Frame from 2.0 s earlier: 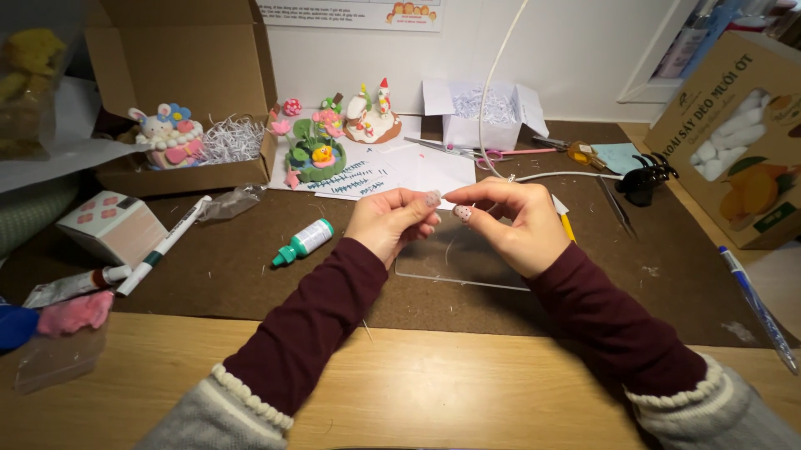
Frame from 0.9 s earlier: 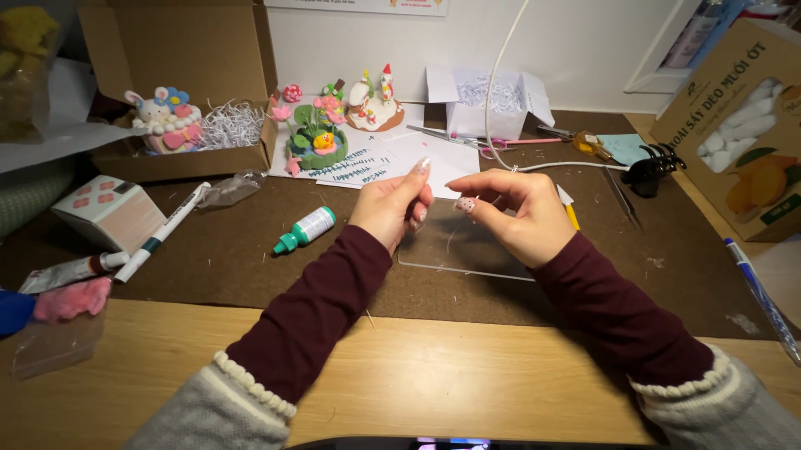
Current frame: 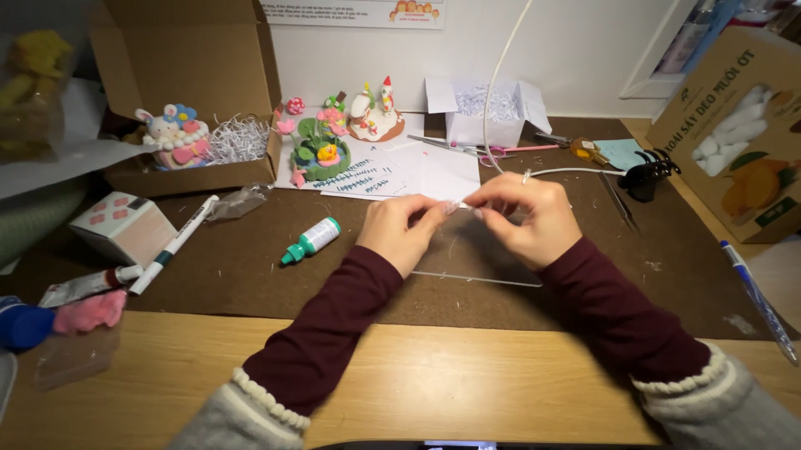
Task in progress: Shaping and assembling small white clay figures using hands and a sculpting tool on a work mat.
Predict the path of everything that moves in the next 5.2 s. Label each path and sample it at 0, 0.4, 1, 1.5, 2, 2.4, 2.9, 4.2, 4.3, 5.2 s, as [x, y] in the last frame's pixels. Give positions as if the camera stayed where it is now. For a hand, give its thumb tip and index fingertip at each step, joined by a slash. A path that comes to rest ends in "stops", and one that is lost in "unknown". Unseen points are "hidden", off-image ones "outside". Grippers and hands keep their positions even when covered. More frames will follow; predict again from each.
small white clay piece: [461, 205] [458, 212] [453, 223] [449, 232] stops
small green bottle with white label: [312, 240] [312, 240] [312, 240] [312, 240] [312, 240] [313, 224] [478, 201] [442, 204] [444, 205] [434, 221]
left hand: [451, 205]/[449, 214] [437, 237]/[443, 215] [439, 238]/[444, 217] [440, 239]/[444, 216] [455, 242]/[462, 223] [449, 248]/[443, 241] [432, 237]/[439, 209] [433, 205]/[435, 194] [434, 202]/[435, 196] [430, 234]/[434, 213]
right hand: [475, 212]/[469, 204] [464, 257]/[455, 235] [459, 254]/[454, 227] [498, 239]/[475, 203] [395, 212]/[370, 189] [331, 235]/[315, 210] [479, 210]/[481, 192] [470, 200]/[458, 192] [468, 200]/[456, 192] [457, 219]/[441, 203]

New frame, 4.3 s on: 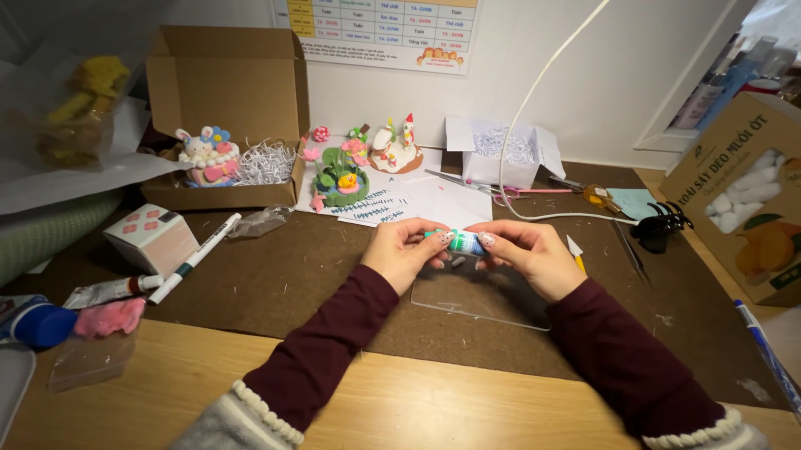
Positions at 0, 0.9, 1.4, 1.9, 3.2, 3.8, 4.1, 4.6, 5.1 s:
small green bottle with white label: [459, 241] [449, 256] [459, 260] [454, 258] [456, 260] [467, 267] [468, 270] [457, 248] [455, 258]
left hand: [450, 237]/[450, 231] [443, 268]/[448, 248] [453, 276]/[455, 273] [444, 265]/[447, 257] [446, 268]/[454, 260] [449, 281]/[464, 280] [452, 286]/[467, 290] [442, 247]/[450, 237] [439, 252]/[450, 241]
right hand: [483, 238]/[472, 229] [472, 256]/[456, 238] [500, 272]/[467, 258] [505, 268]/[455, 246] [526, 284]/[457, 242] [539, 300]/[473, 264] [538, 306]/[475, 272] [501, 255]/[458, 229] [481, 262]/[453, 240]

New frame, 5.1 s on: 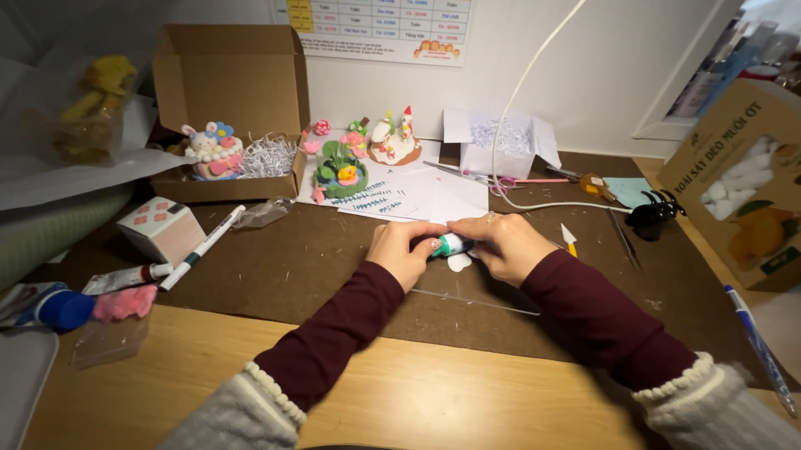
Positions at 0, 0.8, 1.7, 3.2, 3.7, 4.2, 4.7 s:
small green bottle with white label: [449, 245] [461, 255] [453, 251] [466, 268] [478, 271] [462, 248] [472, 279]
left hand: [435, 240]/[445, 229] [447, 267]/[458, 271] [445, 248]/[455, 228] [454, 279]/[471, 267] [465, 295]/[479, 292] [449, 251]/[452, 239] [457, 286]/[470, 276]
right hand: [475, 249]/[448, 228] [533, 293]/[467, 251] [511, 266]/[453, 233] [528, 286]/[469, 253] [549, 310]/[483, 276] [511, 265]/[478, 221] [514, 284]/[473, 262]

